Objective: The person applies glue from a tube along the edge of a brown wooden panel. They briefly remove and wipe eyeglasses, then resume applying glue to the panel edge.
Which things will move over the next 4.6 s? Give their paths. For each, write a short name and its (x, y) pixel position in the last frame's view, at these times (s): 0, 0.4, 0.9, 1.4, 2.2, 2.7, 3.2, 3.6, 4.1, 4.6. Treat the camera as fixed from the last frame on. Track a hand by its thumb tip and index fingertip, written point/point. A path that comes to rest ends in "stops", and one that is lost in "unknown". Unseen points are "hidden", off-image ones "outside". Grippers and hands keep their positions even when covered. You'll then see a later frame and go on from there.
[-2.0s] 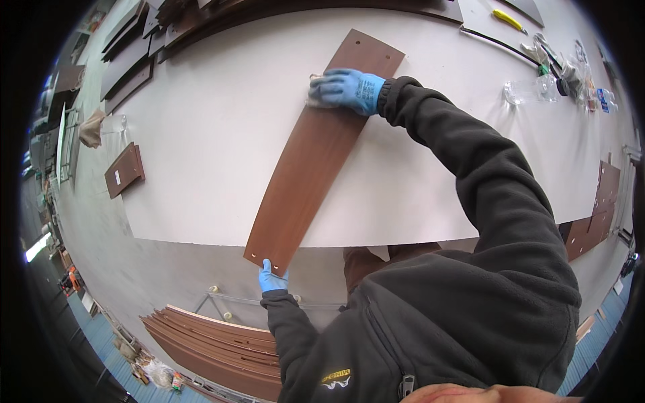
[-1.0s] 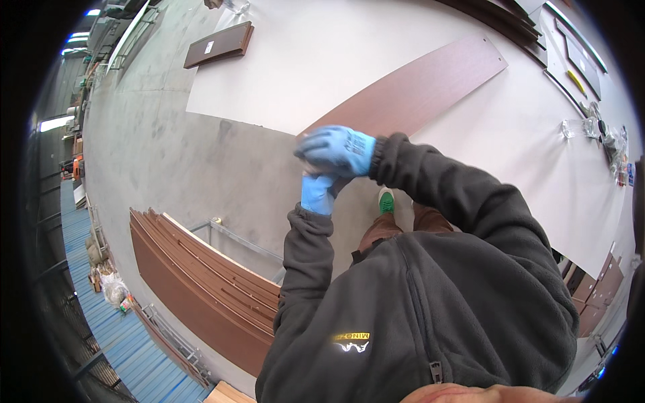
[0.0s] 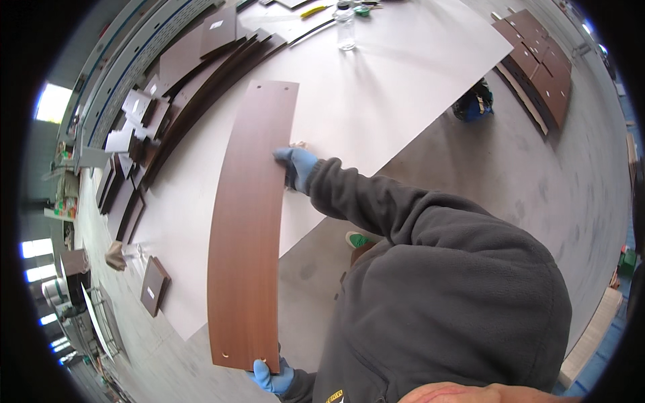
long brown wooden panel: (247, 222) (381, 132) (431, 100) (428, 96) (460, 82) (448, 70) (447, 81) (466, 81) (470, 71) (479, 49)
left hand: (256, 364)/(241, 345) (334, 257)/(332, 250) (382, 143)/(383, 146) (383, 117)/(383, 126) (457, 107)/(451, 111) (429, 98)/(444, 116) (439, 121)/(439, 136) (443, 91)/(437, 105) (428, 53)/(428, 62) (443, 33)/(430, 38)
right hand: (273, 149)/(269, 153) (435, 101)/(426, 95) (473, 77)/(469, 74) (464, 69)/(460, 69) (482, 35)/(484, 43) (471, 21)/(469, 16) (471, 25)/(467, 23) (497, 38)/(496, 37) (494, 25)/(493, 19) (473, 19)/(457, 17)

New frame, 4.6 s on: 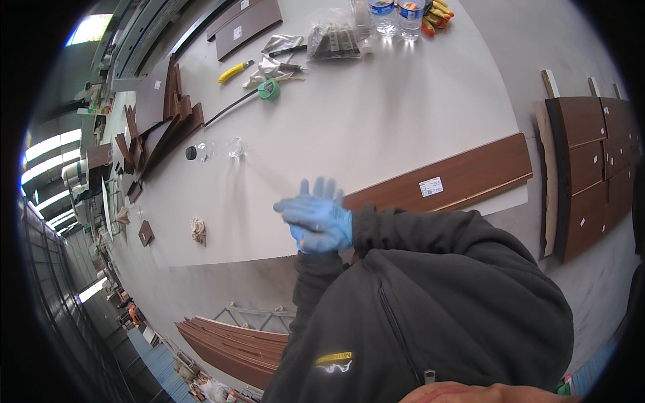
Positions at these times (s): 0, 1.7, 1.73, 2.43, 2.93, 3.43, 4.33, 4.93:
brown glue tube with white nozzle: hidden hidden hidden (229, 55) (406, 152) (543, 271) (582, 242) (549, 166)
left hand: (285, 212)/(292, 193) (270, 42)/(272, 39) (267, 41)/(269, 38) (221, 49)/(223, 47) (360, 161)/(392, 142) (529, 278)/(536, 275) (481, 157)/(483, 171) (504, 116)/(506, 116)
right hand: (303, 238)/(288, 217) (361, 162)/(358, 152) (361, 163)/(358, 152) (352, 169)/(349, 157) (392, 160)/(389, 136) (545, 269)/(540, 235) (581, 233)/(579, 223) (544, 162)/(548, 153)

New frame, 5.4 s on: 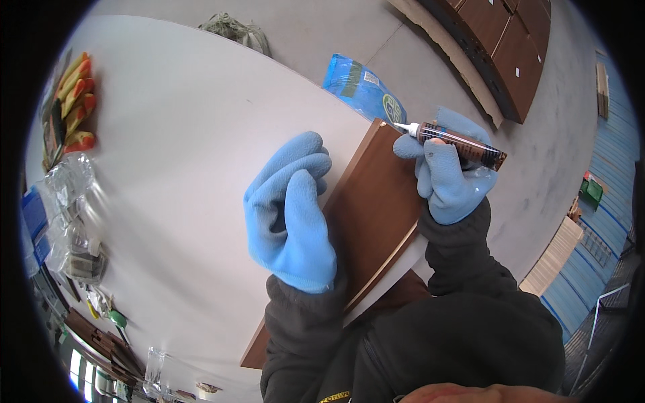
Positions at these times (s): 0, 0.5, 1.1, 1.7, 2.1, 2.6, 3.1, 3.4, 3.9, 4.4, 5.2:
brown glue tube with white nozzle: (456, 144) (444, 147) (440, 149) (439, 149) (440, 150) (442, 150) (441, 150) (442, 152) (441, 153) (439, 153) (444, 151)
left hand: (295, 178)/(300, 162) (278, 196)/(297, 173) (284, 195)/(292, 179) (273, 197)/(298, 175) (272, 197)/(297, 174) (270, 198)/(298, 175) (269, 198)/(299, 173) (268, 200)/(298, 174) (272, 196)/(296, 175) (281, 192)/(294, 178) (279, 193)/(295, 181)
right hand: (428, 143)/(427, 118) (415, 148)/(406, 138) (412, 155)/(425, 120) (413, 153)/(425, 120) (413, 155)/(425, 121) (413, 155)/(428, 122) (413, 155)/(425, 122) (412, 150)/(426, 132) (407, 161)/(423, 125) (406, 158)/(423, 123) (414, 146)/(426, 144)

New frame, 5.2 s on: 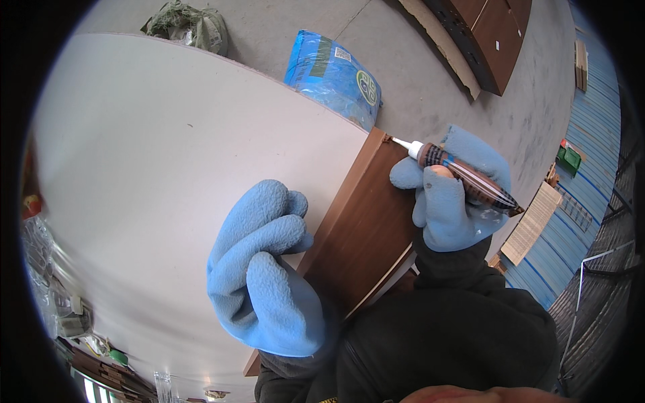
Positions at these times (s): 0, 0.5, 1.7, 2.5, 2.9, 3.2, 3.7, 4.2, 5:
brown glue tube with white nozzle: (465, 176) (475, 175) (474, 247) (409, 190) (423, 198) (518, 127) (506, 131) (496, 150) (436, 134)
left hand: (259, 263)/(274, 230) (245, 264)/(282, 220) (391, 279)/(401, 254) (355, 258)/(358, 250) (392, 265)/(393, 246) (391, 317)/(378, 239) (334, 282)/(352, 227) (336, 257)/(346, 216) (331, 253)/(340, 208)
right hand: (427, 169)/(439, 162) (444, 169)/(423, 167) (440, 264)/(434, 209) (408, 215)/(421, 201) (402, 205)/(423, 178) (537, 140)/(512, 110) (520, 137)/(492, 119) (528, 165)/(503, 128) (440, 136)/(420, 108)

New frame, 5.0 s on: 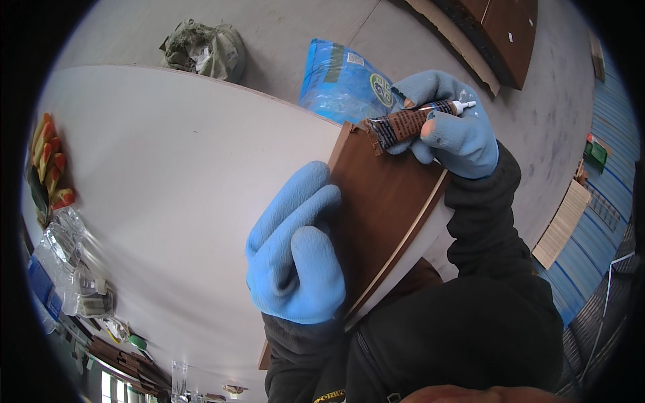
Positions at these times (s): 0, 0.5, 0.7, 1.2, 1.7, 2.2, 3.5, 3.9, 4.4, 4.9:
brown glue tube with white nozzle: (413, 122) (401, 128) (399, 128) (414, 123) (428, 90) (400, 93) (396, 92) (408, 81) (407, 87) (442, 71)
left hand: (299, 228)/(319, 194) (298, 225)/(321, 193) (299, 226)/(320, 194) (298, 226)/(320, 195) (310, 225)/(322, 196) (306, 226)/(322, 195) (308, 224)/(323, 193) (307, 225)/(322, 194) (308, 227)/(322, 193) (302, 212)/(315, 190)
right hand: (415, 123)/(396, 99) (404, 132)/(389, 108) (401, 134)/(384, 110) (411, 131)/(399, 101) (437, 82)/(412, 65) (387, 89)/(376, 81) (391, 99)/(376, 76) (399, 78)/(389, 62) (406, 77)/(395, 62) (454, 62)/(424, 43)

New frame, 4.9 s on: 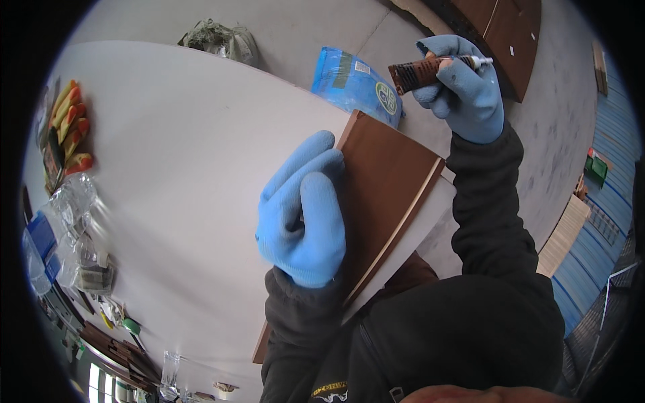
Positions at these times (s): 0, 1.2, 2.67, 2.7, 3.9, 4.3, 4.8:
brown glue tube with white nozzle: (433, 71) (488, 267) (453, 130) (450, 129) (205, 301) (173, 190) (189, 198)
left hand: (314, 180)/(327, 163) (444, 292)/(445, 245) (392, 226)/(324, 199) (393, 226)/(325, 199) (230, 323)/(218, 295) (216, 307)/(206, 294) (224, 302)/(214, 291)
right hand: (442, 62)/(420, 48) (481, 272)/(501, 291) (457, 128)/(440, 120) (455, 128)/(438, 120) (210, 276)/(184, 285) (187, 183)/(159, 172) (221, 199)/(191, 185)

